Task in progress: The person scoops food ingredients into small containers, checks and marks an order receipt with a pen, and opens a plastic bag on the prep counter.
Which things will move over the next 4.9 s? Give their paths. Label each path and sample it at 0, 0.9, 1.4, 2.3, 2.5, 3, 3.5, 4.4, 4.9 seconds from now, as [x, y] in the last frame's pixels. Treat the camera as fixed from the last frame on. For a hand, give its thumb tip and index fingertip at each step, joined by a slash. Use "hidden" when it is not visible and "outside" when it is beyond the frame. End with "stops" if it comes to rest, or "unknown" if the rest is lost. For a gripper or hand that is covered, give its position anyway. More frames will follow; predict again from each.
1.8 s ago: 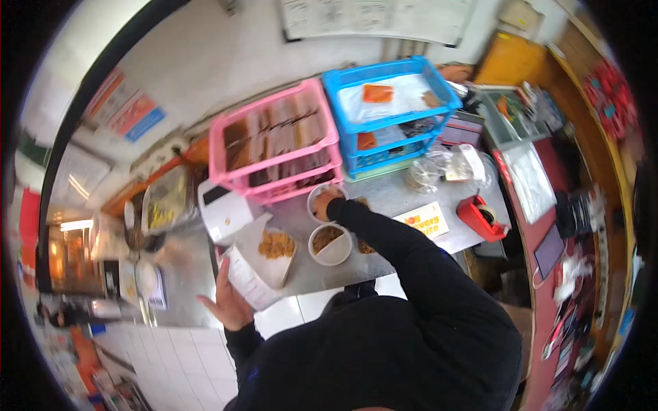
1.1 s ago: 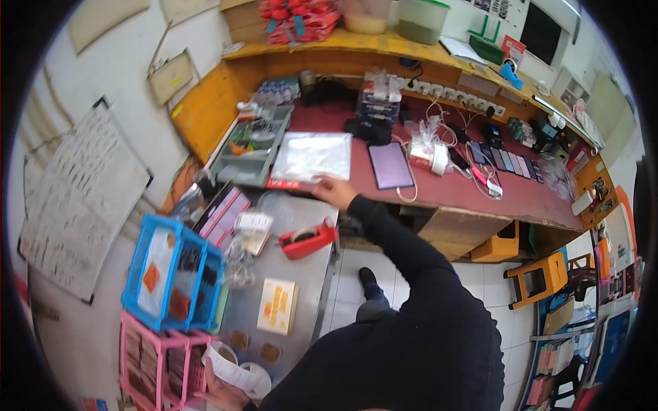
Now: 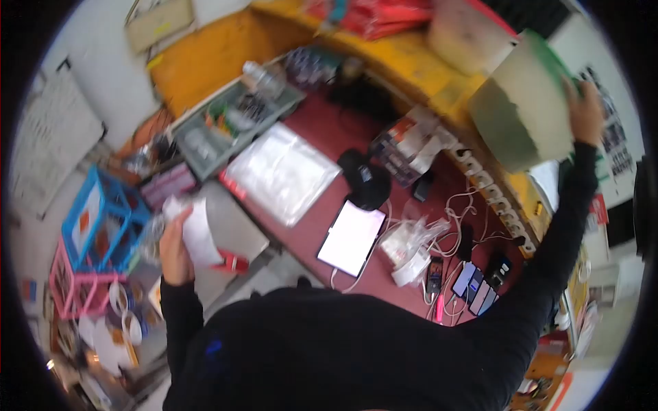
white paper order receipt: [200, 234] [188, 292] [190, 290] [182, 327] [185, 335] [186, 355] [189, 362] [195, 374] [183, 365]
translucent tub of green seasoning: [522, 106] [297, 163] [278, 150] stops
round green ribbed lid: [553, 64] [266, 142] [272, 89] [337, 123] stops
black long-handled scoop: hidden hidden hidden hidden hidden [263, 162] [261, 160] [258, 155] [260, 147]
left hand: [176, 222]/[189, 209] [161, 275]/[174, 261] [162, 281]/[173, 268] [161, 328]/[166, 314] [164, 337]/[169, 323] [166, 360]/[170, 344] [168, 367]/[171, 351] [173, 381]/[176, 364] [165, 368]/[168, 354]
right hand: [567, 82]/[576, 81] [287, 208]/[291, 187] [291, 120]/[309, 113] [283, 171]/[292, 175] [282, 171]/[289, 174] [273, 160]/[274, 159] [281, 156]/[280, 160] [277, 155]/[277, 157] [281, 154]/[281, 150]

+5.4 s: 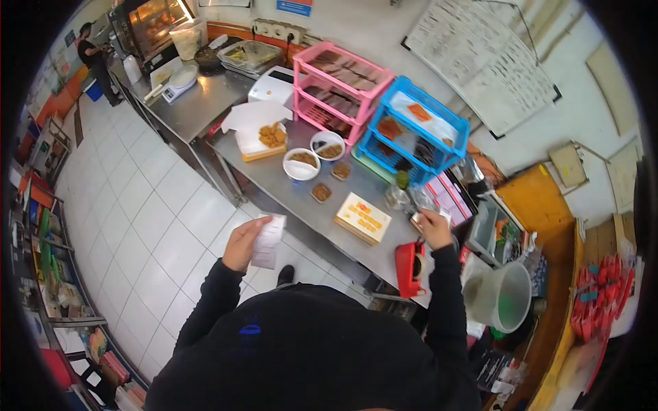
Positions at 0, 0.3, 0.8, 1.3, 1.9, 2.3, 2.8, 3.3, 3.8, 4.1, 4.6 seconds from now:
white paper order receipt: [267, 241] [210, 208] [204, 202] [311, 227] [371, 271] [380, 269] [375, 260] [270, 203] [199, 206] [228, 191] [374, 228]
black long-handled scoop: [409, 194] [345, 161] [339, 144] [495, 221] [499, 267] [499, 290] [515, 294] [402, 191] [315, 180] [352, 172] [507, 304]
left hand: [260, 222]/[272, 220] [198, 192]/[211, 191] [190, 192]/[204, 193] [301, 198]/[313, 201] [368, 247]/[373, 247] [377, 247]/[383, 248] [372, 238]/[378, 240] [261, 192]/[274, 194] [187, 190]/[200, 191] [216, 172]/[229, 176] [378, 198]/[384, 207]
right hand: [421, 217]/[420, 210] [349, 164]/[349, 162] [349, 141]/[350, 140] [504, 248]/[505, 243] [498, 290]/[497, 290] [508, 305]/[505, 310] [521, 311]/[516, 313] [417, 207]/[413, 202] [326, 180]/[324, 175] [360, 180]/[358, 171] [523, 312]/[523, 314]

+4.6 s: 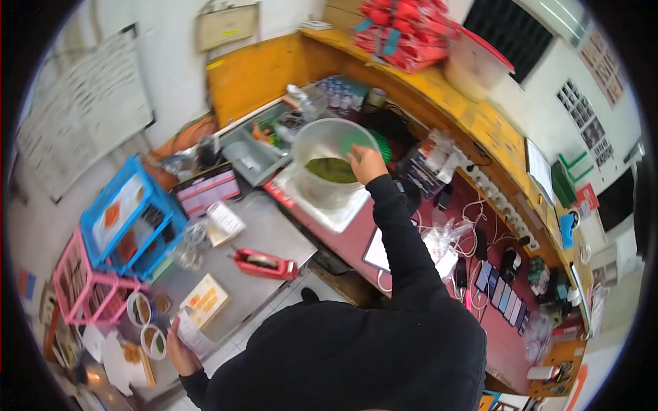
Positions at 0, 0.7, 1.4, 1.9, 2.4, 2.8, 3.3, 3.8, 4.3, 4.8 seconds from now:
white paper order receipt: [194, 335] [225, 253] [329, 98] [362, 118] [367, 55] [266, 112] [125, 305] [94, 366] [96, 355] [99, 353]
translucent tub of green seasoning: [333, 161] [333, 161] [333, 161] [334, 167] [369, 139] [383, 131] stops
round green ribbed lid: [374, 146] [361, 138] [350, 139] [349, 146] [386, 121] stops
black long-handled scoop: [339, 164] [333, 184] hidden hidden hidden hidden hidden hidden hidden hidden
left hand: [165, 330]/[176, 317] [203, 238]/[209, 239] [350, 128]/[347, 104] [363, 151]/[367, 129] [368, 73]/[354, 52] [208, 117]/[255, 91] [103, 347]/[97, 291] [89, 395]/[82, 354] [82, 382]/[81, 344] [81, 379]/[81, 344]
right hand: [355, 153]/[358, 150] [381, 142]/[378, 146] [344, 185]/[343, 175] [369, 168]/[369, 169] [407, 138]/[407, 142] [365, 124]/[355, 129] [163, 303]/[149, 276] [136, 352]/[131, 339] [126, 362]/[122, 349] [95, 362]/[103, 335]

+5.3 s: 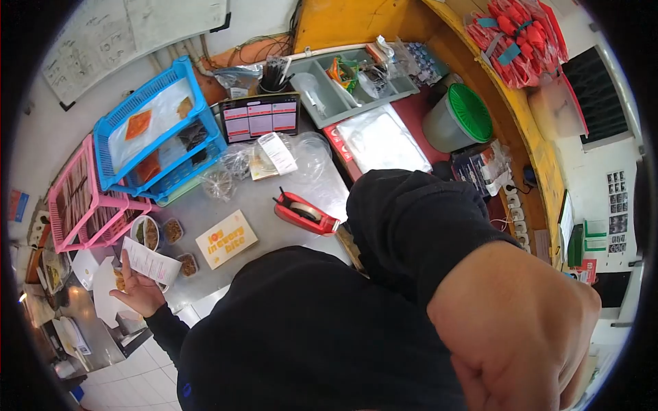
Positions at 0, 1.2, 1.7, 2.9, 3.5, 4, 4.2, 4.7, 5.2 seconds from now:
white paper order receipt: [152, 263] [173, 269] [245, 295] [255, 268] [256, 265] hidden hidden hidden [251, 253]
clear plastic bag of brown topping: [239, 80] [222, 78] [255, 252] [260, 239] [264, 232] [261, 231] stops
white-handled measuring spoon: hidden hidden hidden hidden hidden hidden [292, 59] [302, 63] [275, 217]
left hand: [108, 291]/[123, 250] [153, 269]/[170, 270] [254, 269]/[259, 269] [258, 241]/[262, 246] [256, 242]/[252, 246] [265, 249]/[232, 223] [279, 254]/[230, 216] [278, 245]/[239, 205] [258, 225]/[240, 203]
right hand: [540, 380]/[521, 361] [242, 60]/[250, 61] [258, 250]/[262, 249] [265, 246]/[264, 244] [279, 225]/[288, 227] [289, 73]/[295, 66] [282, 69]/[291, 62] [322, 46]/[318, 46] [293, 190]/[291, 196]

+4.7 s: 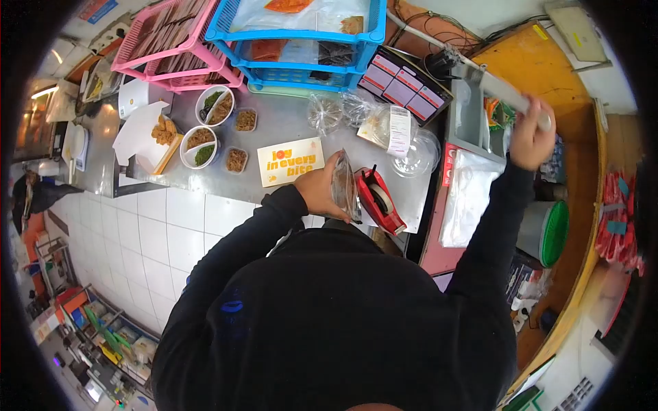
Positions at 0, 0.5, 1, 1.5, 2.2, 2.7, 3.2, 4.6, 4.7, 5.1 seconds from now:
white paper order receipt: hidden [314, 206] [314, 204] [301, 209] [288, 219] [288, 217] hidden [175, 182] [181, 191] [148, 221]
clear plastic bag of brown topping: [344, 186] [353, 184] [350, 184] [346, 189] [340, 203] [339, 201] [354, 200] [354, 192] stops
white-handled measuring spoon: [506, 95] [387, 214] [375, 215] [341, 199] [350, 204] [369, 200] [388, 205] [402, 194] [388, 189] [263, 142]
left hand: [345, 220]/[337, 153] [344, 189]/[341, 154] [343, 184]/[336, 146] [325, 181]/[341, 160] [310, 198]/[329, 182] [313, 192]/[331, 178] [334, 190]/[356, 176] [168, 158]/[154, 153] [174, 168]/[165, 157] [134, 210]/[147, 217]
right hand: [535, 102]/[529, 96] [429, 210]/[419, 210] [403, 214]/[401, 211] [341, 203]/[344, 196] [368, 191]/[363, 194] [417, 182]/[404, 185] [439, 194]/[429, 196] [447, 209]/[437, 203] [437, 203]/[428, 197] [306, 130]/[300, 132]

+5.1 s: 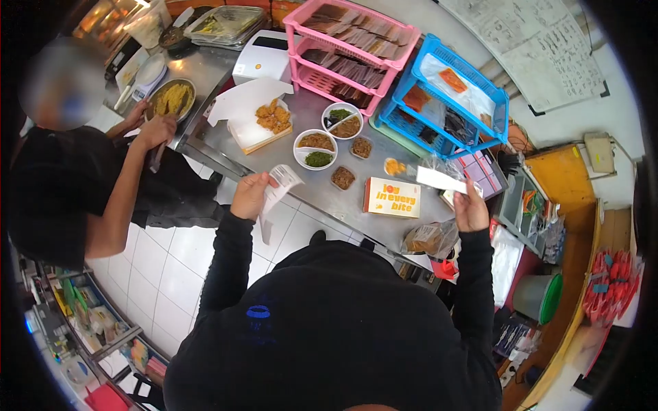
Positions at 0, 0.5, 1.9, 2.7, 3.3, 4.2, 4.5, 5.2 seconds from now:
white paper order receipt: [276, 193] [246, 202] [254, 208] [246, 217] hidden hidden [216, 202] [237, 197]
white-handled measuring spoon: [430, 177] [369, 128] [375, 143] [372, 146] [371, 147] [371, 147] [379, 143] [408, 146]
left hand: [265, 173]/[274, 188] [210, 187]/[234, 171] [217, 191]/[247, 174] [177, 205]/[240, 169] unknown
right hand: [473, 183]/[463, 182] [409, 132]/[403, 136] [412, 153]/[404, 153] [411, 156]/[401, 155] [410, 156]/[401, 157] [411, 158]/[401, 158] [418, 158]/[409, 157] [442, 166]/[433, 164]

